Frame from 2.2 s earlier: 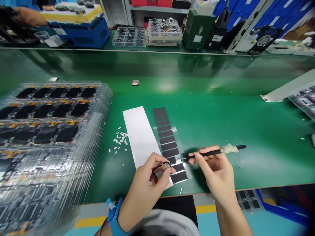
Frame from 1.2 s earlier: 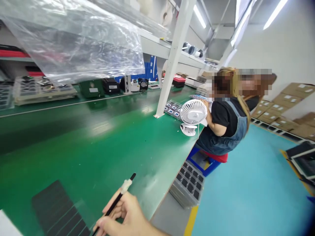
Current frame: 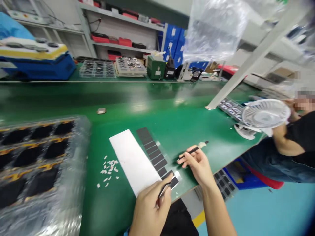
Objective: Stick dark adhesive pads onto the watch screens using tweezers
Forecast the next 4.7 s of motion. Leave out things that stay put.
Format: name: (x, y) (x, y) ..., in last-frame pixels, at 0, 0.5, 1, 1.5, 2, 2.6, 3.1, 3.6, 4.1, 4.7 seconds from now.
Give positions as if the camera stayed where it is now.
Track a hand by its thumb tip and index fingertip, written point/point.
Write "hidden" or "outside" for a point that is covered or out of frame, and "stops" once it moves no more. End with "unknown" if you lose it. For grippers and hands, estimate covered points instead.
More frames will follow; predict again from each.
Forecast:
black tweezers with taped grip: (193, 151) (193, 169) (190, 173) (191, 173) (191, 172) (191, 171) (190, 172) (191, 174) stops
watch screen with orange flex cable: (163, 193) (156, 181) (156, 174) stops
left hand: (169, 187)/(175, 176) (159, 178)/(161, 162) (158, 178)/(157, 158) (158, 178)/(157, 157) (158, 178)/(158, 156) (158, 180)/(157, 157) (157, 179)/(157, 156) (158, 178)/(158, 157) (159, 180)/(157, 157) (160, 179)/(161, 159)
right hand: (185, 153)/(188, 152) (178, 172)/(182, 172) (173, 174)/(178, 173) (173, 174)/(178, 172) (173, 174)/(177, 172) (173, 174)/(178, 171) (172, 175)/(177, 172) (173, 175)/(178, 171) (172, 177)/(177, 174) (175, 174)/(179, 172)

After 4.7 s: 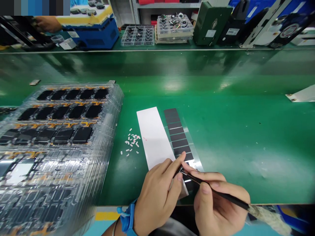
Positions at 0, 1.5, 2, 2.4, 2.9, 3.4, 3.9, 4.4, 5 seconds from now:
black tweezers with taped grip: (238, 203) hidden (168, 180) (165, 178) (164, 150) (144, 133) (178, 148) (176, 151) (175, 159)
watch screen with orange flex cable: (178, 171) (167, 77) stops
watch screen with orange flex cable: (21, 171) outside (147, 170) (144, 168) (153, 172) (151, 174) (150, 169) (152, 167) (151, 165)
left hand: (179, 174)/(187, 153) (19, 176)/(30, 180) (152, 164)/(156, 168) (152, 164)/(154, 166) (157, 168)/(160, 171) (156, 169)/(158, 172) (154, 164)/(151, 168) (154, 163)/(154, 167) (154, 160)/(154, 164)

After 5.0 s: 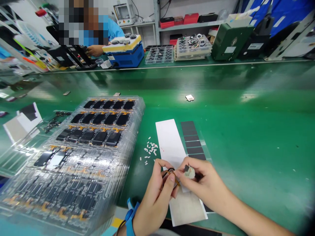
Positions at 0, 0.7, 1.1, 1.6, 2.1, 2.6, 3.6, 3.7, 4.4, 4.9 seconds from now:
black tweezers with taped grip: (193, 173) (226, 182) (215, 186) (222, 185) (218, 180) (216, 179) (232, 205) stops
watch screen with orange flex cable: (170, 176) (172, 185) hidden hidden hidden hidden (175, 181) stops
white backing sheet with beige stickers: (176, 161) (176, 161) (172, 161) (174, 158) (178, 154) (178, 156) (176, 156) stops
left hand: (173, 171)/(172, 175) (173, 186)/(175, 187) (180, 223)/(183, 228) (177, 218)/(181, 224) (181, 219)/(185, 218) (183, 220)/(186, 219) (170, 172)/(178, 175) stops
right hand: (175, 175)/(181, 181) (210, 179)/(203, 188) (195, 187)/(192, 187) (197, 183)/(195, 183) (193, 179)/(191, 180) (194, 179)/(193, 179) (207, 190)/(213, 194) (206, 189)/(212, 194) stops

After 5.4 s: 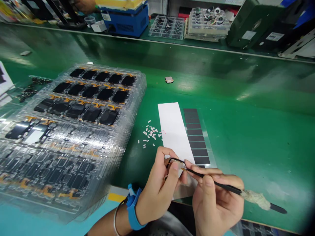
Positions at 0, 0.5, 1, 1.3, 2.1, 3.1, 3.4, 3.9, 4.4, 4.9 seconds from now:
black tweezers with taped grip: (234, 189) (256, 197) (256, 173) (253, 173) (262, 174) (257, 172) (258, 174) (305, 198) (290, 214) (273, 204)
watch screen with orange flex cable: (176, 167) (174, 169) (188, 170) (200, 176) (193, 173) hidden hidden (199, 171) (194, 168) (197, 164)
left hand: (177, 160)/(178, 163) (182, 165)/(173, 165) (189, 169)/(191, 170) (203, 177)/(206, 178) (200, 173)/(199, 177) (195, 176)/(207, 182) (195, 177)/(204, 184) (203, 171)/(208, 168) (199, 169)/(209, 156) (199, 170)/(207, 144)
right hand: (206, 175)/(215, 180) (224, 177)/(236, 184) (228, 169)/(234, 169) (224, 167)/(226, 168) (237, 167)/(241, 168) (229, 168)/(234, 168) (231, 169)/(236, 169) (263, 183)/(279, 189) (238, 185)/(263, 196) (231, 181)/(252, 190)

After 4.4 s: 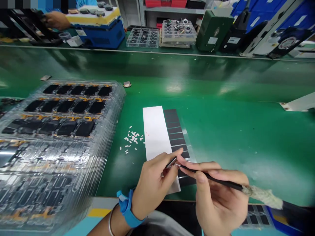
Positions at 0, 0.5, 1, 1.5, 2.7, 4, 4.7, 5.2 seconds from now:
black tweezers with taped grip: (231, 185) (221, 180) (220, 178) (221, 180) (220, 183) hidden hidden (186, 137)
watch screen with orange flex cable: (170, 164) (170, 158) (170, 157) (170, 157) (170, 157) hidden hidden (169, 82)
watch screen with orange flex cable: (6, 156) (6, 156) (6, 156) (6, 156) (6, 156) (6, 156) (3, 153) (104, 182)
left hand: (175, 163)/(183, 150) (173, 164)/(179, 140) (173, 163)/(178, 139) (173, 162)/(178, 139) (172, 163)/(176, 139) (158, 167)/(159, 139) (16, 150)/(9, 152) (76, 178)/(103, 171)
right hand: (200, 171)/(212, 175) (196, 168)/(207, 172) (196, 165)/(206, 169) (195, 166)/(205, 170) (190, 168)/(201, 172) unknown

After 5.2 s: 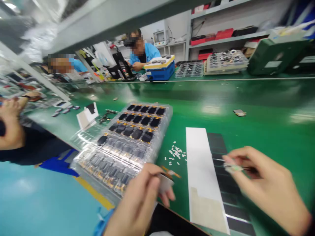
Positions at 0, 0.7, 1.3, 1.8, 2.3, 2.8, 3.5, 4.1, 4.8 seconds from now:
black tweezers with taped grip: (240, 168) (210, 198) (194, 154) (213, 161) (218, 172) (219, 179) (232, 158) (236, 199) (233, 197)
watch screen with orange flex cable: (165, 182) (190, 179) (202, 197) (191, 184) (190, 180) (191, 179) (191, 180) (196, 218) hidden
white backing sheet with beige stickers: (203, 174) (203, 174) (203, 174) (203, 174) (203, 174) (203, 174) (203, 174) (199, 167) (197, 166)
left hand: (153, 170)/(164, 172) (196, 178)/(199, 179) (207, 197)/(214, 203) (195, 179)/(194, 183) (191, 177)/(191, 180) (194, 175)/(193, 179) (192, 173)/(190, 180) (194, 218)/(206, 210) (198, 222)/(204, 226)
right hand: (224, 162)/(229, 163) (206, 180)/(199, 171) (192, 156)/(188, 162) (193, 164)/(198, 171) (195, 175)/(197, 184) (197, 174)/(200, 186) (223, 161)/(218, 174) (213, 196)/(214, 192) (210, 193)/(210, 191)

